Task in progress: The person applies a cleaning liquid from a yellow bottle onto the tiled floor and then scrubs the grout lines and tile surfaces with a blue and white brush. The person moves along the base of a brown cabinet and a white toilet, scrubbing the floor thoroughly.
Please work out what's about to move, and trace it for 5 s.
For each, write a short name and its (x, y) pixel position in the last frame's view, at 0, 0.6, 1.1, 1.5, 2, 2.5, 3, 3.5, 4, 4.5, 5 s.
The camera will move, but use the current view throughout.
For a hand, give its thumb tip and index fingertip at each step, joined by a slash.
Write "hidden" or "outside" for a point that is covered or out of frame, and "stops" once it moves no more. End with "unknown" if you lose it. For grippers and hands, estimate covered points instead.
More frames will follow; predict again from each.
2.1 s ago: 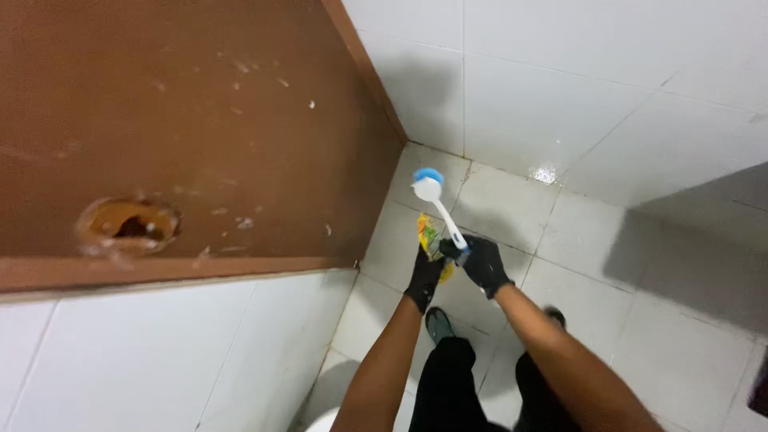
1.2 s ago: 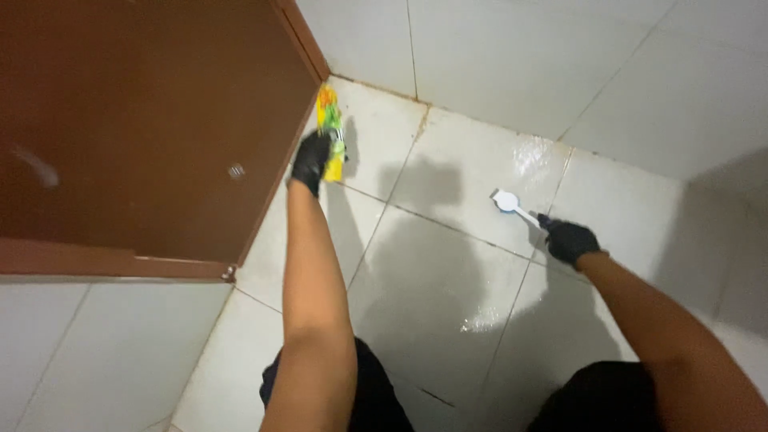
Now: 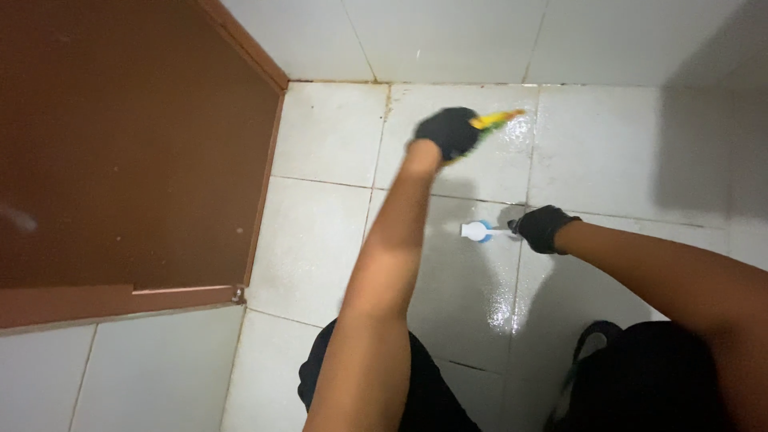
blue and white scrub brush: (497, 232) (485, 235) (483, 232) (483, 234) (479, 235) (488, 260) (514, 193) (513, 223) (511, 247) (520, 174) (534, 135)
yellow cleaner pouch: (485, 127) (467, 113) (342, 106) (540, 114) (338, 82) (256, 200) (322, 201) (335, 195) (350, 207) (354, 210) (362, 207)
left hand: (476, 133)/(477, 131) (465, 109)/(463, 98) (335, 111)/(337, 112) (527, 112)/(519, 126) (325, 59)/(336, 66) (237, 193)/(245, 183) (309, 201)/(323, 201) (323, 200)/(319, 204) (332, 209)/(328, 206) (335, 210)/(336, 207) (344, 209)/(345, 205)
right hand: (524, 238)/(522, 235) (520, 240)/(526, 243) (504, 238)/(514, 239) (509, 240)/(513, 237) (499, 238)/(487, 224) (525, 262)/(512, 257) (532, 196)/(532, 220) (522, 224)/(541, 246) (525, 240)/(548, 252) (528, 178)/(540, 187) (543, 167)/(544, 157)

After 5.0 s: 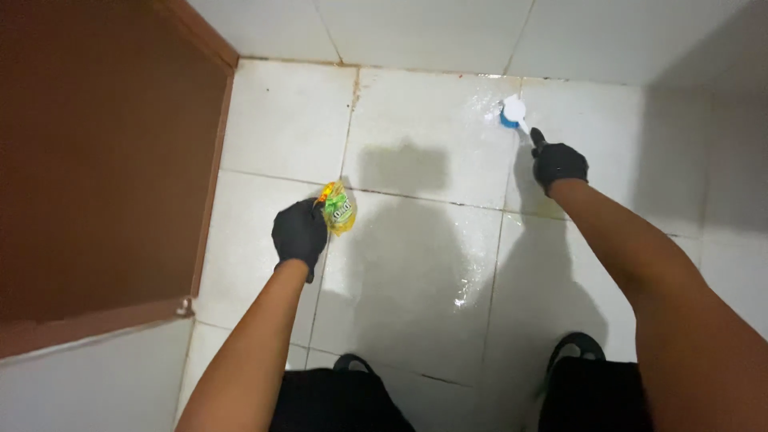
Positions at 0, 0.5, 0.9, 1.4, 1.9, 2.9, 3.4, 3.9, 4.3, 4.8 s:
blue and white scrub brush: (526, 127) (506, 123) (467, 135) (449, 135) (383, 199) (433, 132) (450, 129) (378, 147) (354, 143) (369, 90)
yellow cleaner pouch: (337, 206) (337, 206) (338, 205) (330, 205) (329, 195) (314, 197) (313, 195) (310, 195) (305, 194) (304, 197)
left hand: (317, 210)/(318, 204) (318, 209)/(323, 200) (321, 208)/(326, 205) (314, 207)/(314, 210) (305, 191)/(305, 190) (295, 202)/(291, 197) (293, 204)/(293, 205) (295, 202)/(294, 208) (297, 200)/(291, 210) (307, 204)/(291, 205)
right hand: (535, 164)/(535, 152) (509, 151)/(513, 144) (470, 155)/(493, 185) (471, 173)/(477, 172) (407, 213)/(403, 205) (437, 170)/(440, 159) (455, 173)/(462, 171) (394, 180)/(397, 175) (370, 181)/(375, 178) (378, 113)/(381, 95)

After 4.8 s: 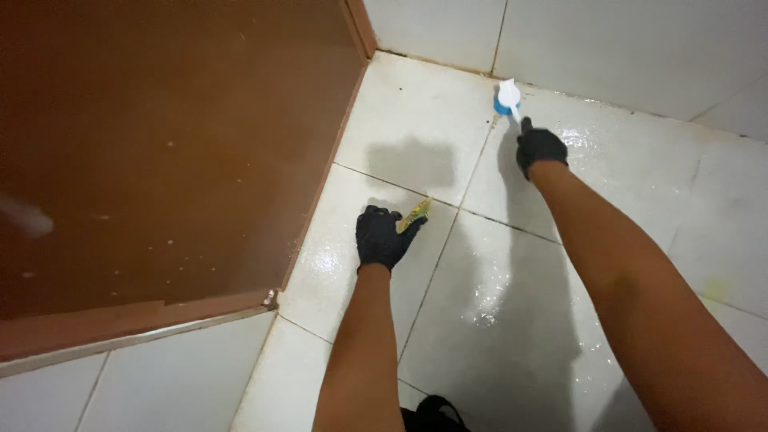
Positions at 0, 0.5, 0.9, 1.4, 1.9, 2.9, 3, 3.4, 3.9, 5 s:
blue and white scrub brush: (516, 114) (563, 118) (755, 179) (761, 237) outside outside outside (713, 313) outside outside
left hand: (422, 224)/(400, 220) (419, 226)/(395, 221) (465, 211)/(435, 176) (610, 194)/(571, 160) (618, 244)/(597, 206) (597, 227)/(567, 194) (589, 225)/(562, 193) (596, 227)/(566, 197) (593, 223)/(566, 194) (603, 224)/(575, 195)
right hand: (521, 141)/(526, 121) (571, 154)/(571, 126) (717, 224)/(705, 199) outside/(762, 276) outside outside outside (748, 343)/(715, 350) outside outside

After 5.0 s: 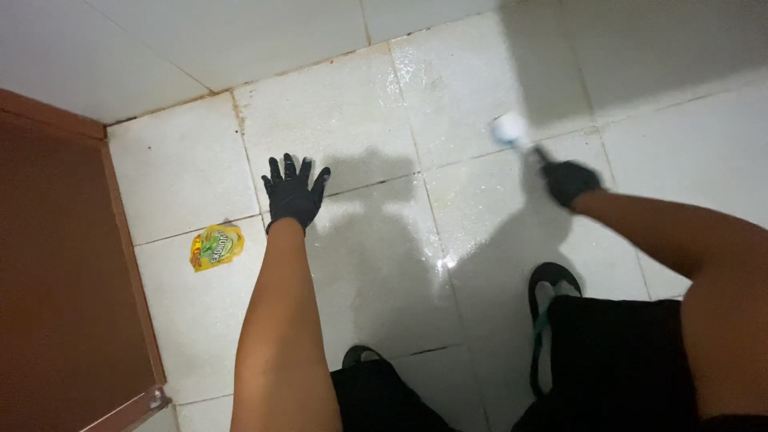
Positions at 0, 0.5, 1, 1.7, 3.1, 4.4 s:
blue and white scrub brush: (526, 143) (434, 175) (590, 113) (500, 99) (443, 162) (488, 59)
left hand: (329, 173)/(308, 160) (329, 174)/(306, 159) (320, 179)/(296, 161) (313, 172)/(292, 162) (326, 173)/(304, 162) (340, 193)/(317, 161)
right hand: (544, 181)/(542, 180) (455, 196)/(456, 180) (586, 145)/(590, 130) (512, 143)/(510, 133) (464, 186)/(464, 203) (495, 93)/(494, 109)

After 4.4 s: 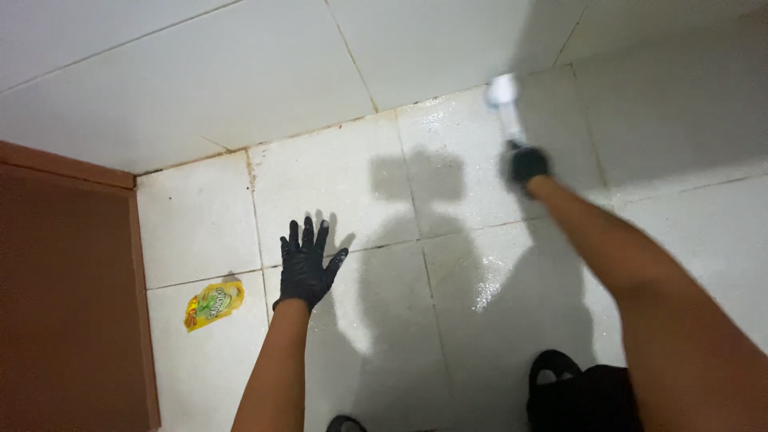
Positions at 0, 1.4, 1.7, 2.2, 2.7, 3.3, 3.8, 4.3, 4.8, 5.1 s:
blue and white scrub brush: (510, 119) (446, 190) (523, 181) (646, 232) (624, 144) (544, 167) (512, 195) (501, 209) (539, 217) (496, 291)
yellow cleaner pouch: (214, 305) (214, 305) (214, 305) (214, 305) (214, 305) (214, 305) (214, 305) (214, 305) (214, 305) (232, 304)
left hand: (346, 254)/(326, 221) (334, 243)/(308, 210) (333, 253)/(311, 219) (334, 253)/(307, 221) (338, 252)/(315, 217) (334, 251)/(311, 220) (326, 250)/(303, 216) (316, 248)/(287, 215) (247, 268)/(188, 261) (222, 304)/(213, 314)
right hand: (516, 152)/(515, 168) (469, 215)/(480, 217) (556, 212)/(562, 212) (674, 261)/(685, 292) (640, 164)/(657, 198) (565, 202)/(576, 210) (532, 224)/(550, 236) (524, 232)/(550, 246) (563, 248)/(582, 263) (521, 299)/(533, 291)

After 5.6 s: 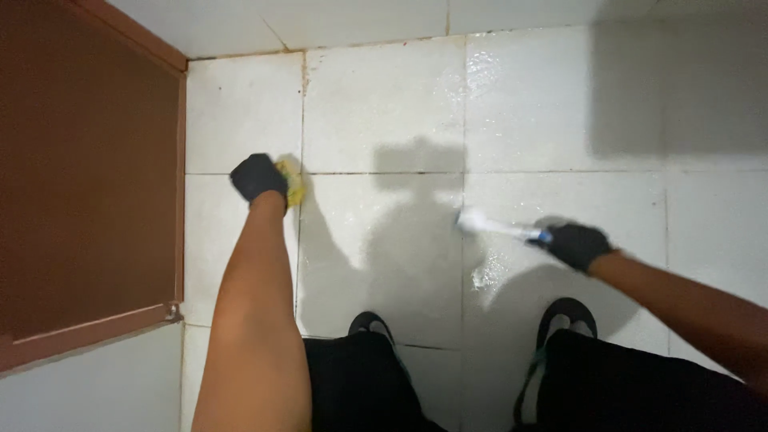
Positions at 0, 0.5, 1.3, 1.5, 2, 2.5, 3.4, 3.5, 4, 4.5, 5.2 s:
blue and white scrub brush: (505, 229) (493, 228) (471, 163) (417, 195) (351, 132) (338, 138) (305, 124) (305, 115) (297, 94) (300, 74) (280, 154)
yellow cleaner pouch: (287, 181) (477, 116) (499, 131) stops
left hand: (267, 174)/(268, 173) (458, 99)/(467, 100) (355, 132)/(321, 110) (286, 152)/(241, 140) (313, 147)/(274, 150) (304, 157)/(271, 152) (217, 230)/(196, 194) (208, 231)/(180, 198) (223, 219)/(187, 202) (203, 229)/(161, 223) (202, 222)/(161, 216)
right hand: (529, 238)/(545, 235) (509, 239)/(530, 236) (492, 189)/(508, 185) (439, 195)/(457, 193) (368, 152)/(390, 153) (353, 129)/(379, 142) (319, 125)/(345, 125) (320, 122)/(348, 120) (318, 111)/(341, 113) (322, 87)/(343, 88) (291, 146)/(318, 138)

